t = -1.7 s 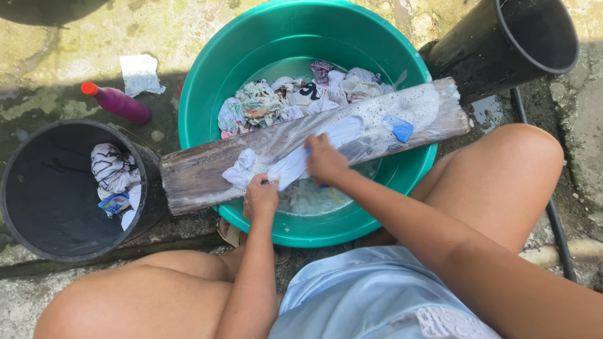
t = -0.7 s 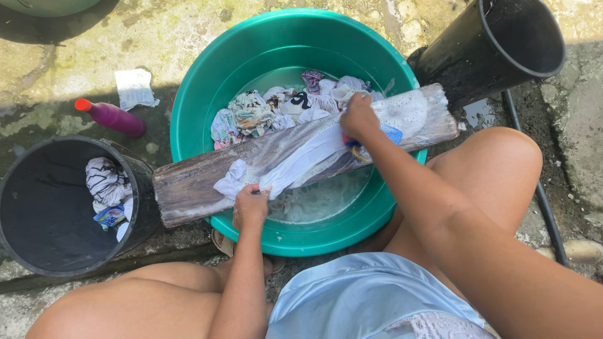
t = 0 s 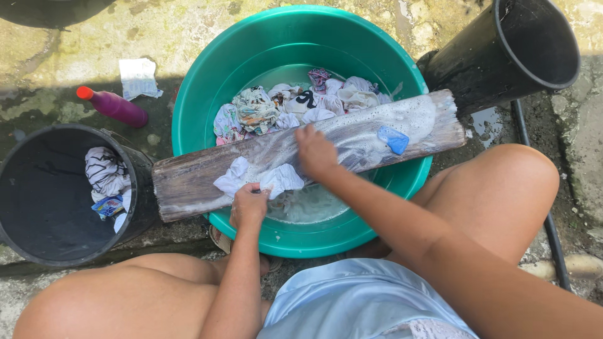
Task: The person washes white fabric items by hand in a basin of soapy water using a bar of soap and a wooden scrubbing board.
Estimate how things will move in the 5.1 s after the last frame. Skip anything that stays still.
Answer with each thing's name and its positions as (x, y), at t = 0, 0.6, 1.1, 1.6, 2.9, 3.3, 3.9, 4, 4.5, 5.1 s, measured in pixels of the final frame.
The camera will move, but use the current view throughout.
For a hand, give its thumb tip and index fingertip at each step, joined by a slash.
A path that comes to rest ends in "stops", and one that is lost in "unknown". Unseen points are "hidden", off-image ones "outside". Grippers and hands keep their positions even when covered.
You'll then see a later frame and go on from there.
white sock: (281, 179) (279, 159) (282, 167) (296, 157) (291, 163) (301, 155) (316, 148) (316, 151) (319, 185) (316, 182)
red, yellow and blue scrubber: (344, 160) (336, 176) hidden hidden (328, 147) (365, 138) (376, 150) stops
left hand: (269, 187)/(258, 185) (254, 162)/(255, 162) (267, 179)/(263, 177) (266, 179)/(268, 183) (263, 182)/(262, 186) (262, 182)/(261, 185) (290, 175)/(283, 163) (292, 175)/(281, 165) (305, 186)/(305, 176) (309, 193)/(311, 182)
right hand: (304, 148)/(300, 136) (320, 151)/(316, 146) (288, 152)/(286, 129) (333, 117)/(335, 107) (317, 121)/(329, 108) (353, 112)/(367, 102) (292, 168)/(297, 171) (297, 169)/(297, 175) (331, 175)/(326, 175) (328, 176)/(322, 175)

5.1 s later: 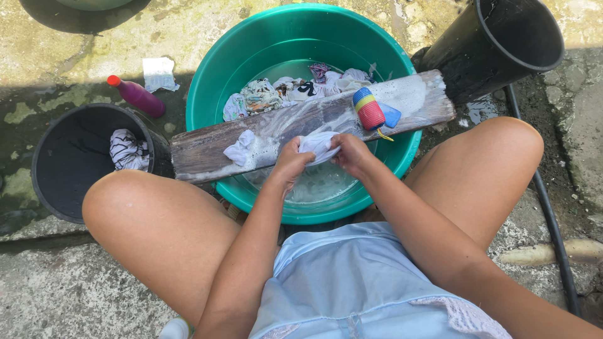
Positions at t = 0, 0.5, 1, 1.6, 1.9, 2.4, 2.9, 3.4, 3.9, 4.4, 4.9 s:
white sock: (319, 146) (326, 166) (324, 134) (320, 145) (305, 132) (306, 142) (301, 142) (301, 145) (300, 133) (303, 131) (311, 130)
red, yellow and blue scrubber: (368, 109) (368, 109) (368, 109) (368, 109) (367, 98) (342, 182) (325, 182) (302, 182) (337, 90) (338, 117) (349, 105)
left hand: (313, 154)/(315, 145) (314, 140)/(331, 153) (294, 128)/(315, 133) (301, 132)/(309, 139) (284, 132)/(281, 133) (275, 150)/(276, 151) (266, 145)/(275, 155) (269, 151)/(273, 163) (265, 143)/(274, 152) (269, 137)/(273, 138) (288, 149)/(279, 149)
right hand: (330, 140)/(324, 141) (318, 144)/(312, 151) (362, 95)/(342, 104) (333, 108)/(341, 121) (349, 97)/(368, 83) (345, 191)/(336, 177) (302, 192)/(303, 185) (293, 172)/(287, 199) (335, 102)/(329, 81) (329, 115)/(342, 96) (345, 118)/(358, 85)

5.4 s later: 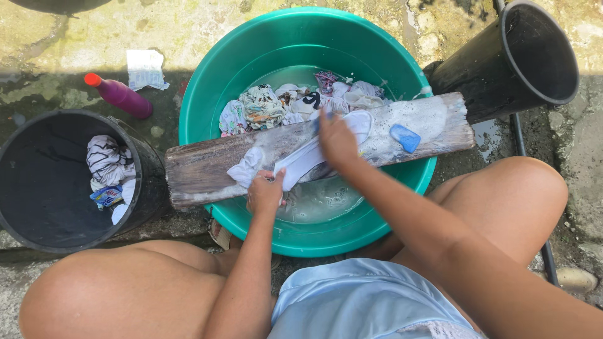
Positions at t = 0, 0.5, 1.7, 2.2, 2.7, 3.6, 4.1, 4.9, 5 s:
white sock: (311, 153) (331, 140) (331, 142) (327, 141) (313, 144) (310, 161) (311, 157) (335, 162) (333, 166)
red, yellow and blue scrubber: (325, 121) (279, 164) hidden (280, 180) (376, 101) (350, 124) (392, 127) (415, 121) (415, 121)
left hand: (283, 172)/(274, 178) (281, 173)/(269, 180) (273, 170)/(271, 177) (274, 170)/(268, 178) (259, 158)/(269, 164) (277, 182)/(260, 180) (276, 184)/(258, 177) (335, 166)/(329, 147) (332, 165)/(326, 150)
right hand: (328, 131)/(324, 106) (294, 165)/(288, 140) (307, 170)/(298, 146) (293, 173)/(289, 152) (364, 108)/(388, 80) (343, 133)/(353, 115) (373, 127)/(377, 109) (342, 137)/(331, 145) (337, 139)/(324, 144)

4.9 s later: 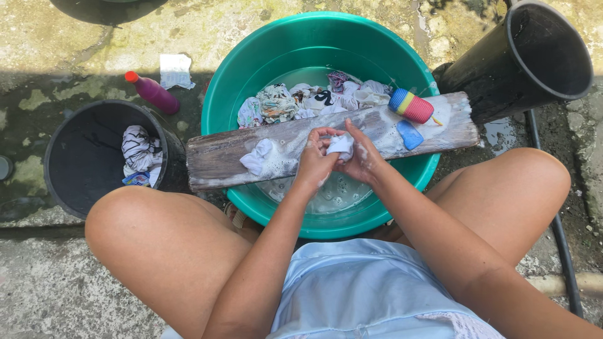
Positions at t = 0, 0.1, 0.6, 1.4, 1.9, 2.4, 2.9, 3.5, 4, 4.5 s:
white sock: (340, 146) (337, 149) (319, 145) (158, 173) (158, 173) hidden hidden hidden hidden hidden
white sock: (257, 156) (257, 156) (257, 156) (257, 156) (298, 162) (345, 155) (346, 155) (333, 158) (335, 153) (331, 158)
left hand: (340, 150)/(334, 132) (337, 148)/(332, 135) (309, 134)/(318, 147) (224, 137)/(216, 137) (296, 142)/(307, 145) (339, 134)/(338, 143) (308, 153)/(308, 138) (320, 159)/(319, 149) (333, 160)/(328, 154) (318, 150)/(312, 147)
right hand: (347, 125)/(338, 133) (343, 125)/(331, 131) (335, 114)/(324, 143) (204, 104)/(218, 93) (296, 162)/(299, 155) (348, 130)/(345, 141) (374, 140)/(378, 135) (341, 158)/(341, 154) (337, 160)/(336, 154) (338, 160)/(337, 157)

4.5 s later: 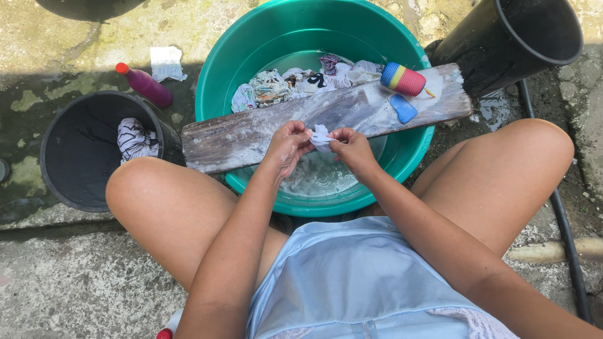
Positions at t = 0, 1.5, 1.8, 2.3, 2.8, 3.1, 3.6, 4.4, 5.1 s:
white sock: (321, 137) (324, 146) (323, 142) (315, 137) (326, 137) (318, 130) (321, 120) (306, 122) (306, 114)
blue soap bar: (403, 108) (403, 108) (403, 108) (403, 108) (403, 108) (403, 108) (374, 111) (328, 114) (326, 109)
left hand: (310, 133)/(304, 130) (319, 140)/(319, 137) (310, 145)/(303, 132) (305, 135)/(299, 120) (307, 125)/(330, 125) (310, 119)/(320, 120) (292, 125)/(295, 131) (293, 144)/(285, 127) (291, 121)/(291, 123)
right hand: (331, 142)/(330, 139) (334, 134)/(335, 130) (334, 133)/(332, 130) (331, 131)/(323, 128) (322, 136)/(317, 137) (337, 124)/(331, 130) (367, 102)/(374, 97) (326, 118)/(316, 103) (332, 115)/(329, 103)

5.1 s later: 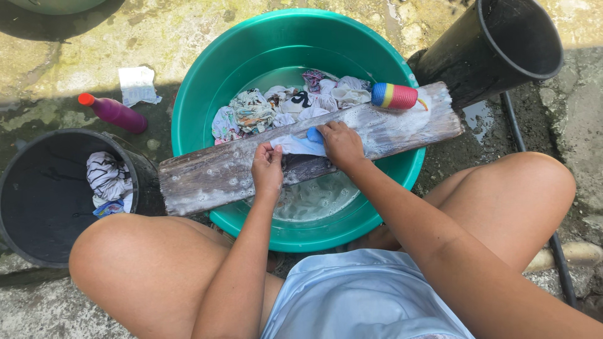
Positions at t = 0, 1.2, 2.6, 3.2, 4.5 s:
white sock: (297, 145) (299, 135) (328, 139) (307, 156) (319, 155)
red, yellow and blue scrubber: (395, 97) (395, 97) (296, 150) (320, 145) (351, 137)
blue soap bar: (317, 136) (391, 135) stops
left hand: (280, 146)/(279, 147) (263, 142)/(261, 128) (295, 179)/(281, 178) (293, 178)/(254, 139) (297, 161)/(292, 155)
right hand: (322, 137)/(318, 124) (336, 131)/(345, 130) (299, 161)/(286, 144) (313, 159)/(307, 138) (352, 142)/(362, 115)

